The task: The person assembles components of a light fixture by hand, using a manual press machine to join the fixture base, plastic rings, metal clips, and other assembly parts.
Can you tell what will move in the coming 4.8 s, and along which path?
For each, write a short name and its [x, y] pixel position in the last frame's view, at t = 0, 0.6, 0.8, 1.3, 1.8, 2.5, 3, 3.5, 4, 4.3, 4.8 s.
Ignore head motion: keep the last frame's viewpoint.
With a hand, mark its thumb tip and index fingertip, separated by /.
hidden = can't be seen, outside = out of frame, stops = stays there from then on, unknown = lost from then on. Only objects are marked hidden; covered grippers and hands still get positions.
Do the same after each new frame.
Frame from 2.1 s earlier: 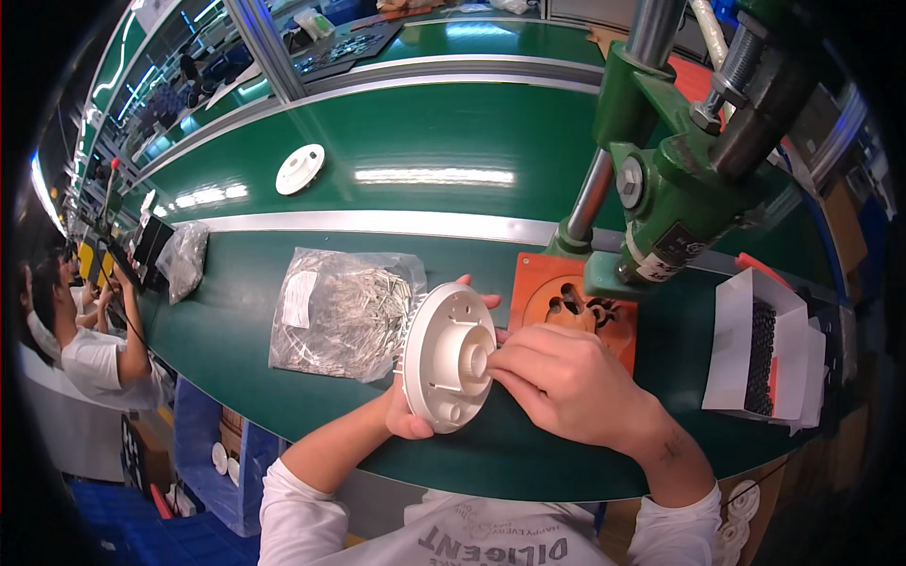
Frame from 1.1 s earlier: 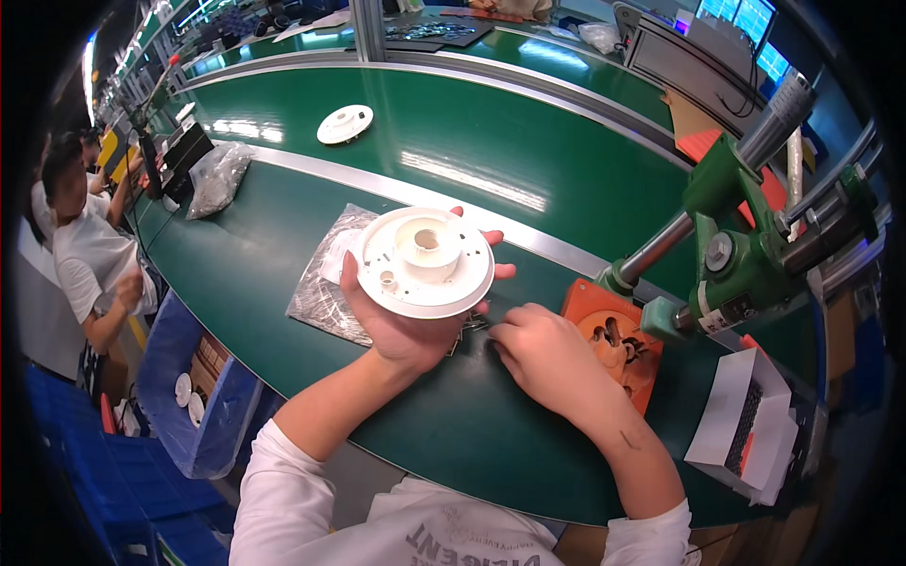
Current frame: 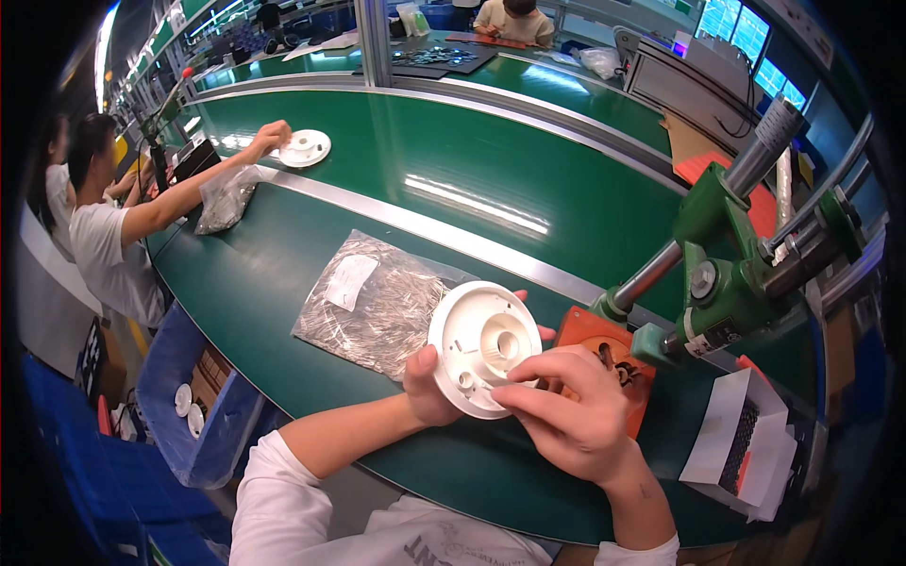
white round plastic fixture base: [484, 348] [493, 354] [498, 358] [507, 366] [500, 360] [502, 401] [496, 479] [614, 434] [596, 382] stops
left hand: [419, 340]/[523, 293] [431, 335]/[524, 301] [446, 346]/[529, 308] [456, 334]/[533, 328] [437, 310]/[534, 318] [478, 318]/[560, 396] [540, 426]/[551, 472] [541, 428]/[537, 492] [522, 451]/[534, 491] [500, 465]/[517, 467] [498, 397]/[512, 386]
right hand: [516, 408]/[506, 391] [517, 403]/[504, 386] [525, 404]/[508, 389] [523, 416]/[509, 400] [514, 402]/[511, 380] [560, 390]/[571, 343] [532, 465]/[525, 408] [648, 434]/[648, 410] [631, 402]/[645, 373] [587, 434]/[653, 365] [576, 436]/[641, 361]

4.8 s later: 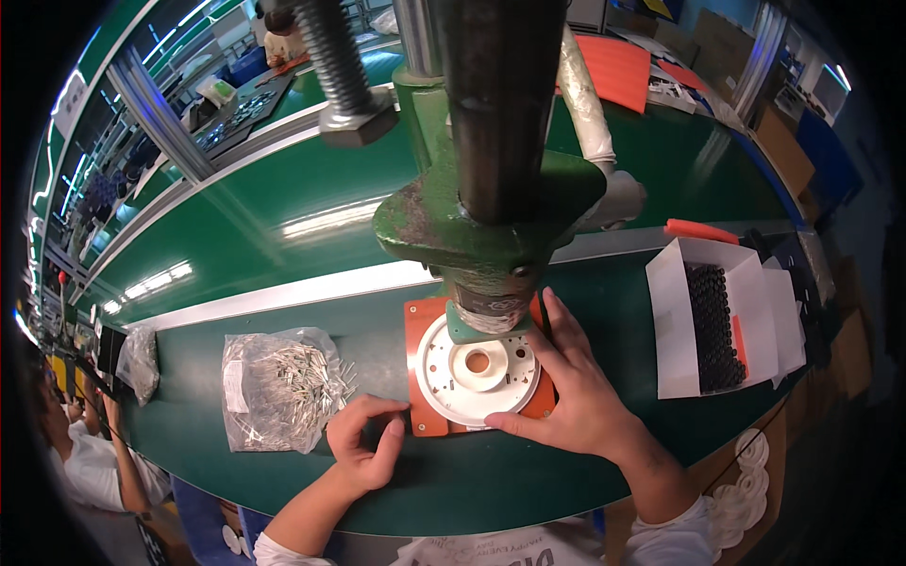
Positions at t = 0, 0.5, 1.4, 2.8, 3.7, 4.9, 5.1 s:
white-wrapped press lever with red knob: [583, 102] [583, 102] [801, 188] [753, 342] [542, 48] stops
small black cylindrical part: hidden hidden hidden hidden hidden [684, 362] [593, 370]
left hand: [397, 423]/[401, 407] [403, 415]/[382, 360] [437, 435]/[409, 357] [439, 441]/[420, 355] [416, 434]/[399, 349] [422, 433]/[402, 352] [432, 434]/[406, 354]
right hand: [495, 423]/[522, 310] [498, 419]/[527, 300] [786, 211]/[784, 125] [758, 473]/[798, 353] [738, 318]/[741, 321] [691, 374]/[688, 355] [602, 383]/[598, 365]

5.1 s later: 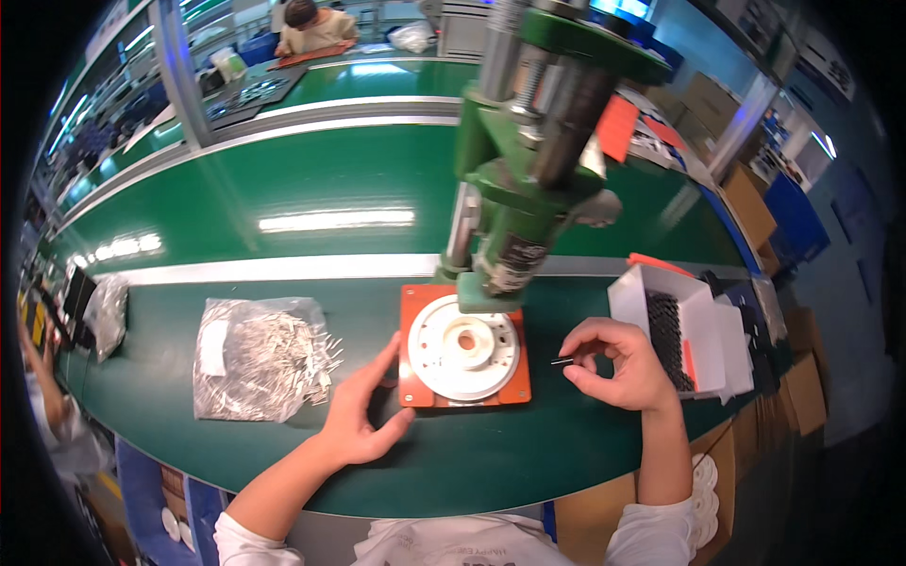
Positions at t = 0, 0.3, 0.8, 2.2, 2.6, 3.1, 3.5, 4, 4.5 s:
white round plastic fixture base: [463, 348] [463, 348] [463, 348] [461, 347] [452, 348] [432, 380] [356, 365] [331, 237] [327, 189]
small black cylindrical part: [562, 361] [522, 327] [509, 337] [490, 336] [478, 334] [455, 385] [393, 384] hidden hidden
left hand: [407, 415]/[394, 334] [409, 417]/[393, 336] [410, 420]/[395, 334] [437, 414]/[438, 364] [424, 403]/[429, 380] [392, 436]/[402, 414] [335, 404]/[333, 398] [314, 285]/[311, 272] [281, 212]/[288, 179]
right hand: [569, 373]/[567, 356] [526, 343]/[526, 326] [525, 346]/[522, 331] [536, 347]/[535, 341] [523, 355]/[522, 355] [525, 358]/[536, 342] [550, 372]/[564, 384] [652, 449]/[641, 456] [627, 506]/[632, 504]

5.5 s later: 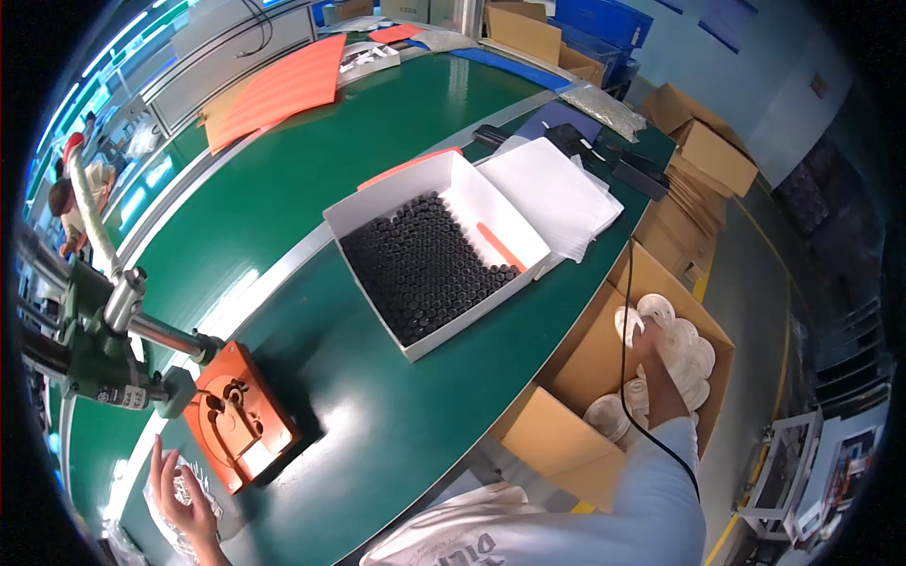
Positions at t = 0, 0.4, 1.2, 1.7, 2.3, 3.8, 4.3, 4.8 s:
white round plastic fixture base: [126, 376] [117, 394] stops
white round plastic fixture base: [628, 325] [591, 368] [151, 522] [127, 523] [144, 514] [155, 522] [166, 518] [131, 527]
left hand: [179, 470]/[170, 452] [222, 511]/[215, 493] [158, 562]/[138, 444] [142, 549]/[119, 456] [146, 544]/[143, 437] [169, 543]/[193, 449] [169, 525]/[188, 448] [140, 544]/[122, 456]
right hand: [632, 326]/[640, 321] [613, 364]/[602, 369] [196, 465]/[198, 456] [212, 460]/[215, 455] [203, 470]/[188, 470] [217, 483]/[192, 475] [213, 475]/[190, 467] [217, 463]/[217, 463]

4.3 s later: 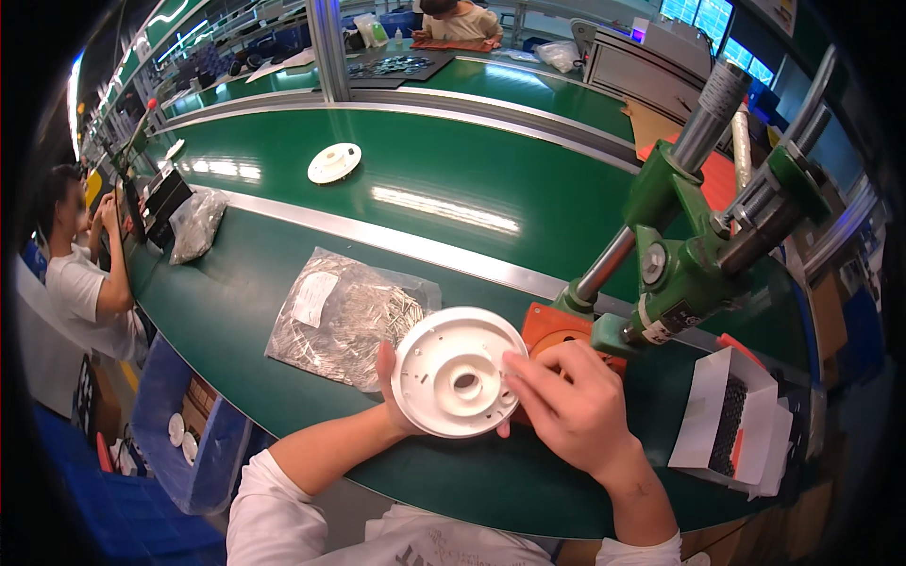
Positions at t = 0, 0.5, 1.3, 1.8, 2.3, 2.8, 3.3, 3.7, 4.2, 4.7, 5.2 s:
white round plastic fixture base: [459, 372] [378, 297] [393, 304] [464, 375] [473, 381] [480, 398] [483, 398] [482, 398] [477, 405] [562, 408] [562, 378]
left hand: [360, 329]/[497, 332] [288, 287]/[413, 237] [301, 291]/[433, 250] [383, 355]/[501, 338] [397, 368]/[507, 356] [410, 391]/[520, 387] [416, 385]/[521, 383] [412, 348]/[519, 361] [417, 419]/[524, 372] [495, 425]/[499, 343] [516, 431]/[518, 345]
right hand: [520, 388]/[519, 364] [464, 351]/[460, 350] [496, 379]/[493, 374] [530, 403]/[533, 389] [530, 411]/[525, 385] [533, 416]/[523, 389] [528, 418]/[525, 388] [538, 391]/[542, 368] [528, 447]/[563, 385] [605, 412]/[604, 381] [607, 385]/[613, 357]

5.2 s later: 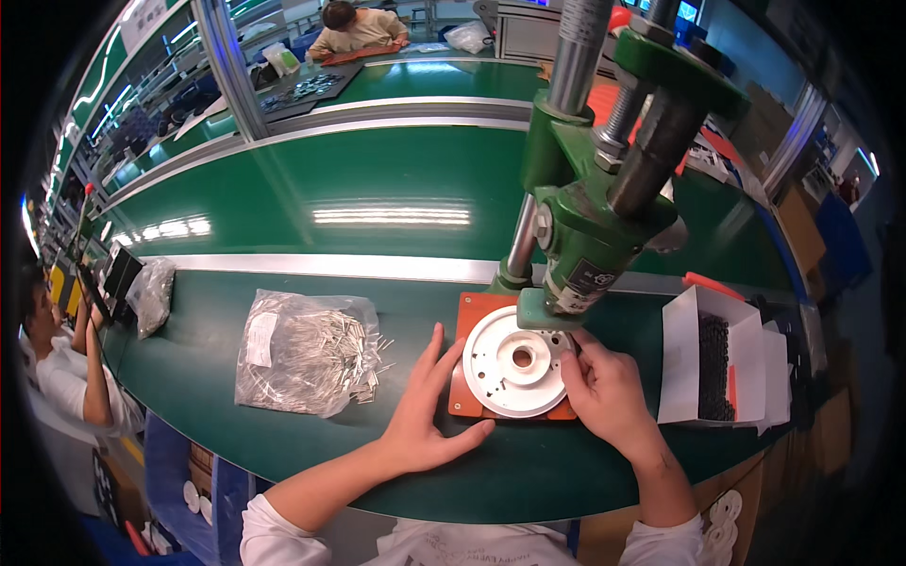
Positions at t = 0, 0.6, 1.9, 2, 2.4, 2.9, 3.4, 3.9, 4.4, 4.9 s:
white round plastic fixture base: [518, 362] [512, 368] [503, 372] [500, 370] [507, 366] [510, 364] stops
left hand: [484, 426]/[461, 340] [478, 428]/[456, 335] [478, 433]/[453, 326] [478, 434]/[453, 322] [478, 427]/[446, 320] [485, 416]/[460, 324] [494, 411]/[465, 324] [492, 414]/[458, 326] stops
right hand: [567, 358]/[568, 328] [517, 425]/[561, 316] [508, 432]/[555, 332] [502, 429]/[558, 333] [514, 422]/[565, 329] [519, 415]/[563, 328] [526, 412]/[562, 328] stops

